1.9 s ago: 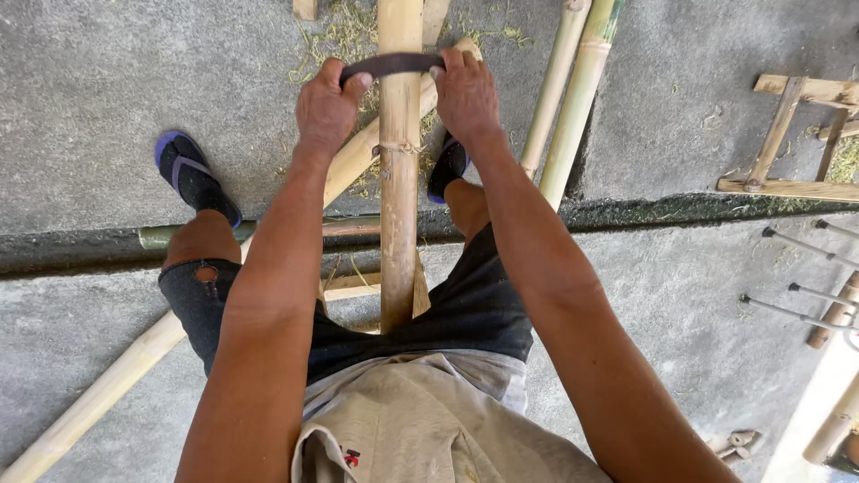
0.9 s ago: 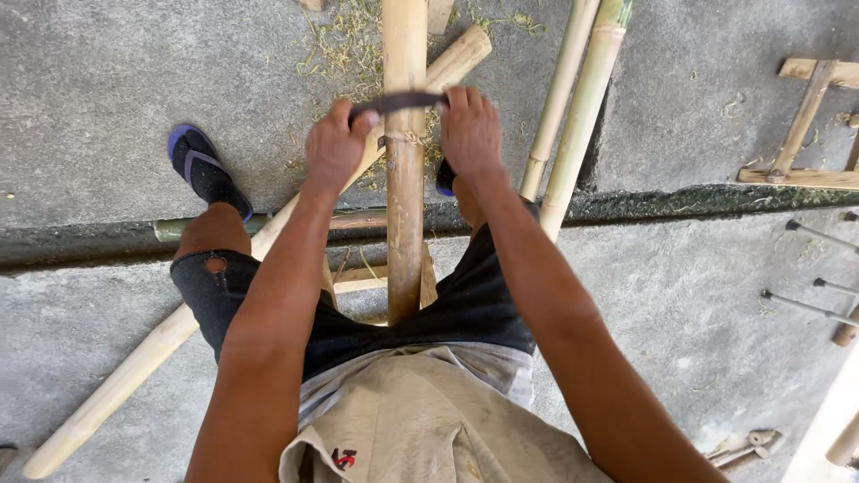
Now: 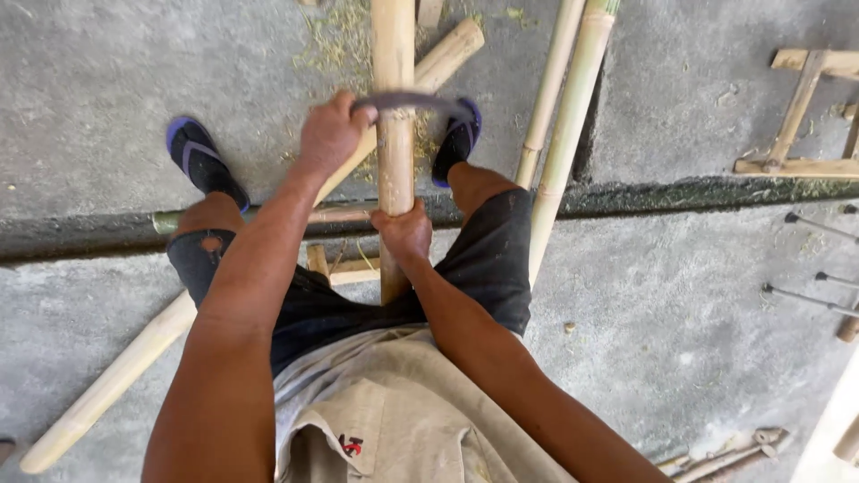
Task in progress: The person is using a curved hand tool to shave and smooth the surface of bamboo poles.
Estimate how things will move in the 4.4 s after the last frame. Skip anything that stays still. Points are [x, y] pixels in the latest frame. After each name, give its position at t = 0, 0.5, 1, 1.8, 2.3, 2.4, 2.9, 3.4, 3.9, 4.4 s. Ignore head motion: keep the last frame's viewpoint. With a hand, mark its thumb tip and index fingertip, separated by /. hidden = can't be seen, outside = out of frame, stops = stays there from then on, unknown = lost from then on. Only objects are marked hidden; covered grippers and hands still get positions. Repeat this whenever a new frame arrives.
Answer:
curved metal knife: [392, 99] [401, 102] [398, 75] [399, 112] [397, 41] [399, 28] [399, 66] [400, 102] [399, 54] [397, 88]
left hand: [372, 109]/[361, 117] [380, 114]/[366, 120] [370, 96]/[362, 107] [376, 121]/[363, 121] [377, 51]/[361, 64] [379, 38]/[358, 43] [381, 79]/[363, 84] [379, 114]/[362, 114] [380, 65]/[360, 71] [377, 99]/[362, 108]
right hand: [379, 218]/[403, 209] [382, 213]/[409, 205] [382, 212]/[409, 203] [413, 217]/[429, 214] [439, 40]/[442, 45] [440, 28]/[444, 26] [437, 69]/[444, 58] [437, 109]/[443, 100] [439, 61]/[445, 48] [435, 92]/[444, 84]

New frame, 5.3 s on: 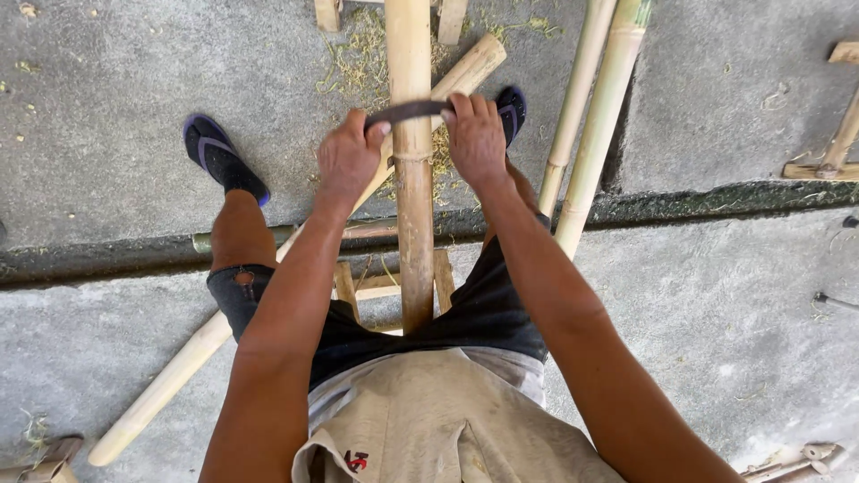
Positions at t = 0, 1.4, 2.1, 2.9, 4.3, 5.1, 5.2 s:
curved metal knife: [404, 111] [417, 137] [396, 118] [392, 125] [291, 158] [278, 154] [278, 150]
thick shaved bamboo pole: [412, 157] [412, 157] [412, 157] [391, 151] [393, 142] [399, 147] [402, 147]
left hand: [384, 124]/[371, 135] [398, 140]/[382, 153] [377, 131]/[365, 135] [379, 133]/[363, 132] [290, 193]/[296, 204] [277, 186]/[284, 199] [276, 181]/[286, 193]
right hand: [446, 110]/[455, 102] [457, 136]/[461, 117] [435, 183]/[484, 156] [378, 253]/[418, 227] [393, 199]/[431, 175] outside outside

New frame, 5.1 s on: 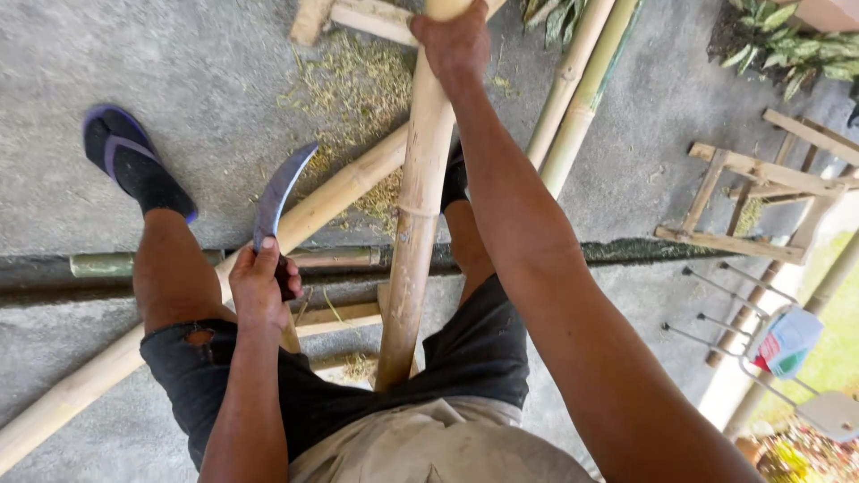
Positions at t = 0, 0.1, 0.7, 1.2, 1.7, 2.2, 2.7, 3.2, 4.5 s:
curved metal knife: [274, 201] [276, 198] [285, 212] [285, 224] [352, 237] [398, 244] [401, 224] [402, 196] [378, 205]
thick shaved bamboo pole: [419, 211] [420, 210] [419, 235] [417, 186] [409, 163] [408, 163] [405, 182] [396, 177] [403, 182]
left hand: [270, 239]/[276, 254] [272, 235]/[281, 248] [279, 252]/[281, 269] [279, 271]/[280, 285] [336, 285]/[330, 293] [369, 278]/[367, 272] [368, 227]/[369, 217] [362, 208]/[362, 202] [329, 201]/[339, 199]
right hand: [419, 28]/[469, 12] [416, 26]/[455, 15] [398, 192]/[450, 173] [388, 281]/[410, 257] [375, 281]/[399, 261] [373, 284]/[402, 265] [381, 291]/[407, 271] stops

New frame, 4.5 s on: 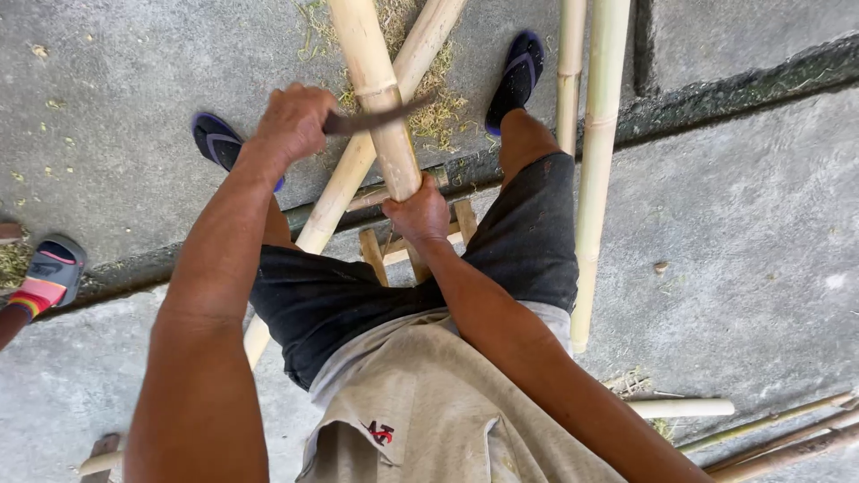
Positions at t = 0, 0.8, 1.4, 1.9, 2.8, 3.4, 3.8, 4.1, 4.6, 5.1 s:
curved metal knife: [368, 122] [375, 113] [391, 112] [401, 127] [391, 95] [397, 121] [388, 100] [367, 70] [398, 122] [386, 106]
thick shaved bamboo pole: [377, 90] [383, 96] [385, 94] [390, 119] [387, 113] [386, 99] [385, 116] [377, 92] stops
left hand: [319, 132]/[327, 128] [332, 116]/[330, 112] [359, 105]/[343, 109] [366, 115]/[348, 122] [370, 115]/[351, 119] [365, 109]/[352, 110] [363, 89]/[348, 91] [319, 68]/[324, 74] [351, 112]/[348, 111] [344, 104]/[347, 107]

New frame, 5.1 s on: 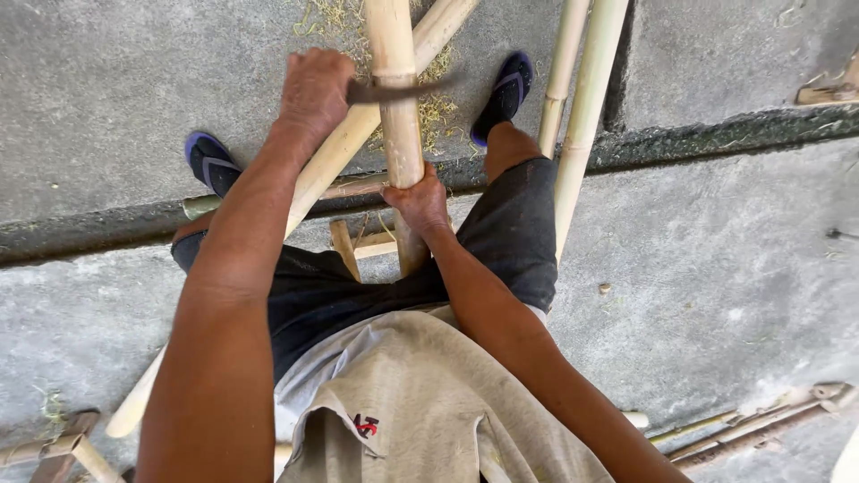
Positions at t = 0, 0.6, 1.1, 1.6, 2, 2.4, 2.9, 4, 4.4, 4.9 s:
curved metal knife: [389, 94] [393, 93] [354, 59] [298, 164] [361, 166] [392, 126] [383, 78] [387, 77] [391, 99] [393, 145]
left hand: [347, 84]/[349, 87] [342, 87]/[347, 87] [311, 97]/[319, 87] [317, 211]/[312, 208] [326, 197]/[325, 210] [375, 147]/[363, 156] [365, 92]/[352, 98] [373, 92]/[354, 92] [376, 112]/[359, 115] [379, 158]/[364, 161]
right hand: [387, 188]/[413, 161] [380, 188]/[408, 165] [388, 187]/[418, 162] [388, 188]/[415, 164] [450, 180]/[459, 150] [435, 123]/[440, 95] [423, 75]/[427, 65] [427, 76]/[438, 67] [429, 98]/[439, 86] [429, 145]/[438, 134]

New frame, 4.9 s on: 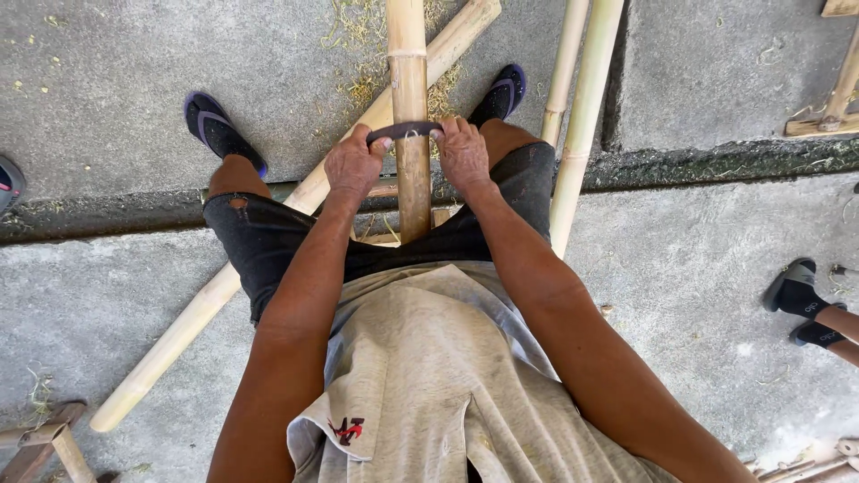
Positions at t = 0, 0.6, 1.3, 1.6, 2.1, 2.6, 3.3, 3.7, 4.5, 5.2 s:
curved metal knife: [400, 130] [401, 183] [404, 30] [403, 21] [403, 44] [403, 77] [402, 162] [403, 116] [399, 165] [403, 83]
left hand: [387, 140]/[373, 145] [388, 196]/[375, 193] [387, 37]/[374, 48] [385, 31]/[372, 36] [387, 52]/[373, 53] [387, 85]/[375, 88] [386, 173]/[375, 174] [385, 124]/[377, 135] [382, 176]/[373, 180] [386, 85]/[376, 92]
right hand: [433, 131]/[441, 123] [433, 187]/[443, 184] [441, 31]/[453, 33] [437, 22]/[447, 20] [440, 51]/[447, 43] [438, 82]/[446, 76] [436, 165]/[443, 159] [438, 116]/[445, 112] [429, 167]/[440, 164] [436, 89]/[446, 87]

